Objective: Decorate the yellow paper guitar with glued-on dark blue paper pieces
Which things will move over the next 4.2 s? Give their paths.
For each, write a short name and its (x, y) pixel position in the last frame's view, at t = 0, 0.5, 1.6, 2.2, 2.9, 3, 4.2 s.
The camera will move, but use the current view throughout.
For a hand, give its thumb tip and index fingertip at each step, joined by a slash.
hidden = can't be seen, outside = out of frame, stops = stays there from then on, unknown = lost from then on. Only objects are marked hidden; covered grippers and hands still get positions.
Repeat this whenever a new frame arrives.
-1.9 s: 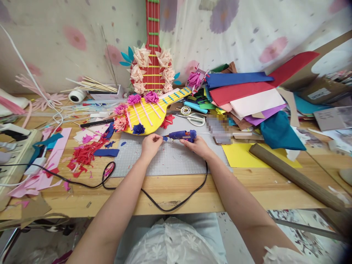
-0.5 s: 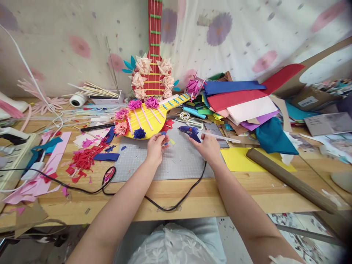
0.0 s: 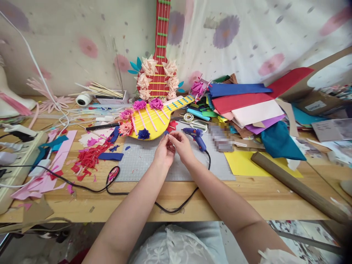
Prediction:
left hand: (168, 135)/(167, 135) (165, 134)/(165, 133) (144, 132)/(136, 117) (144, 132)/(136, 117) (143, 132)/(135, 117) (143, 132)/(135, 117) (167, 149)/(167, 137)
right hand: (169, 135)/(170, 135) (163, 131)/(165, 133) (152, 131)/(149, 126) (149, 131)/(147, 126) (151, 134)/(147, 127) (150, 134)/(147, 127) (173, 146)/(167, 139)

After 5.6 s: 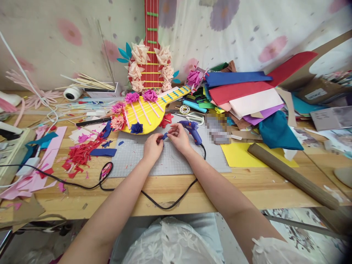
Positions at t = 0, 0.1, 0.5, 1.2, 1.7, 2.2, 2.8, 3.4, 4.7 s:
blue hot glue gun: (191, 128) (191, 128) (191, 128) (191, 128) (184, 132) (183, 133) (182, 133) (189, 127) (191, 125)
dark blue paper petal: (164, 136) (165, 136) (163, 135) (161, 134) (161, 134) (161, 134) (162, 135) (163, 135) (159, 127)
left hand: (161, 140)/(164, 136) (162, 141)/(164, 136) (163, 136)/(162, 136) (162, 135)/(161, 135) (161, 135)/(160, 135) (161, 135)/(161, 135) (161, 135)/(161, 135) (164, 136)/(162, 136) (162, 131)/(161, 130)
right hand: (168, 135)/(171, 127) (168, 135)/(172, 127) (166, 135)/(169, 128) (186, 134)/(191, 132) (180, 138)/(180, 139) (177, 139)/(178, 139) (177, 139)/(177, 138) (182, 131)/(184, 134) (161, 127)/(163, 129)

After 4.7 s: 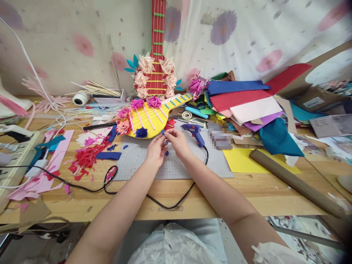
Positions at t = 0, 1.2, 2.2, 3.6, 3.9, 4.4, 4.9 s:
left hand: (166, 136)/(165, 135) (145, 133)/(137, 112) (141, 140)/(141, 120) (133, 128)/(135, 116) (165, 145)/(164, 145) (166, 143)/(165, 143) (167, 143)/(164, 141)
right hand: (165, 132)/(167, 133) (148, 139)/(152, 132) (147, 137)/(152, 132) (175, 137)/(174, 135) (180, 143)/(178, 142) (187, 145)/(188, 146) (188, 134)/(193, 135)

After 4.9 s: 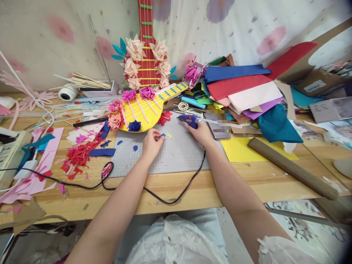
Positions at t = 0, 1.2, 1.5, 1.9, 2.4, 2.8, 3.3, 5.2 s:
blue hot glue gun: (190, 120) (184, 129) (184, 128) (184, 128) (188, 127) (193, 120) (189, 122) (188, 122)
dark blue paper petal: (163, 135) (163, 134) (163, 134) (164, 134) (164, 134) (161, 132) (159, 125) (162, 119)
left hand: (163, 137)/(159, 134) (163, 135)/(157, 133) (163, 135)/(157, 133) (164, 136)/(158, 133) (164, 135)/(159, 133) (161, 134)/(160, 132) (160, 126)/(156, 127) (109, 108)/(109, 113)
right hand: (185, 125)/(189, 127) (181, 135)/(186, 138) (180, 135)/(187, 139) (180, 135)/(186, 138) (184, 133)/(188, 137) (188, 125)/(189, 128) (189, 132)/(198, 131) (162, 119)/(170, 115)

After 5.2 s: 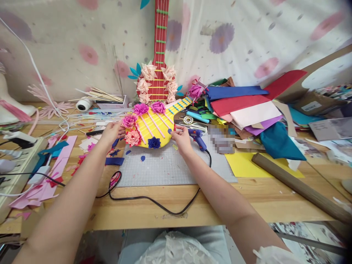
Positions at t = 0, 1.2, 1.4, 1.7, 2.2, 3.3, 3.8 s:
dark blue paper petal: (170, 131) (153, 147) (152, 147) (152, 147) hidden hidden hidden
left hand: (122, 120)/(122, 124) (151, 142)/(152, 121) (151, 142)/(151, 121) (151, 142)/(152, 121) (150, 148)/(152, 126) (133, 143)/(132, 138) (145, 157)/(143, 158)
right hand: (170, 132)/(177, 128) (153, 148)/(163, 146) (153, 148)/(163, 146) (153, 147)/(163, 146) (156, 146)/(164, 144) (177, 149)/(180, 147) (192, 155)/(191, 152)

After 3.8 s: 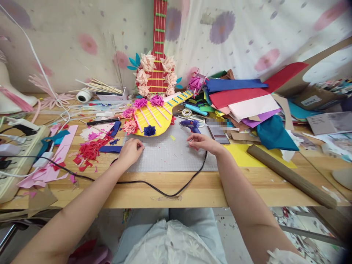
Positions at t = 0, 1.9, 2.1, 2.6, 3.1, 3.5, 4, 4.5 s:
blue hot glue gun: (191, 125) hidden (196, 125) (194, 132) (193, 132) (193, 132) (199, 125) (196, 124)
dark blue paper petal: (142, 147) (175, 138) (174, 138) (173, 138) (173, 138) (174, 138) (174, 138) (171, 133)
left hand: (143, 146)/(141, 147) (174, 139)/(174, 140) (175, 138)/(173, 140) (174, 138)/(173, 139) (174, 138)/(173, 139) (174, 139)/(173, 139) (174, 139)/(173, 139) (171, 134)/(169, 134)

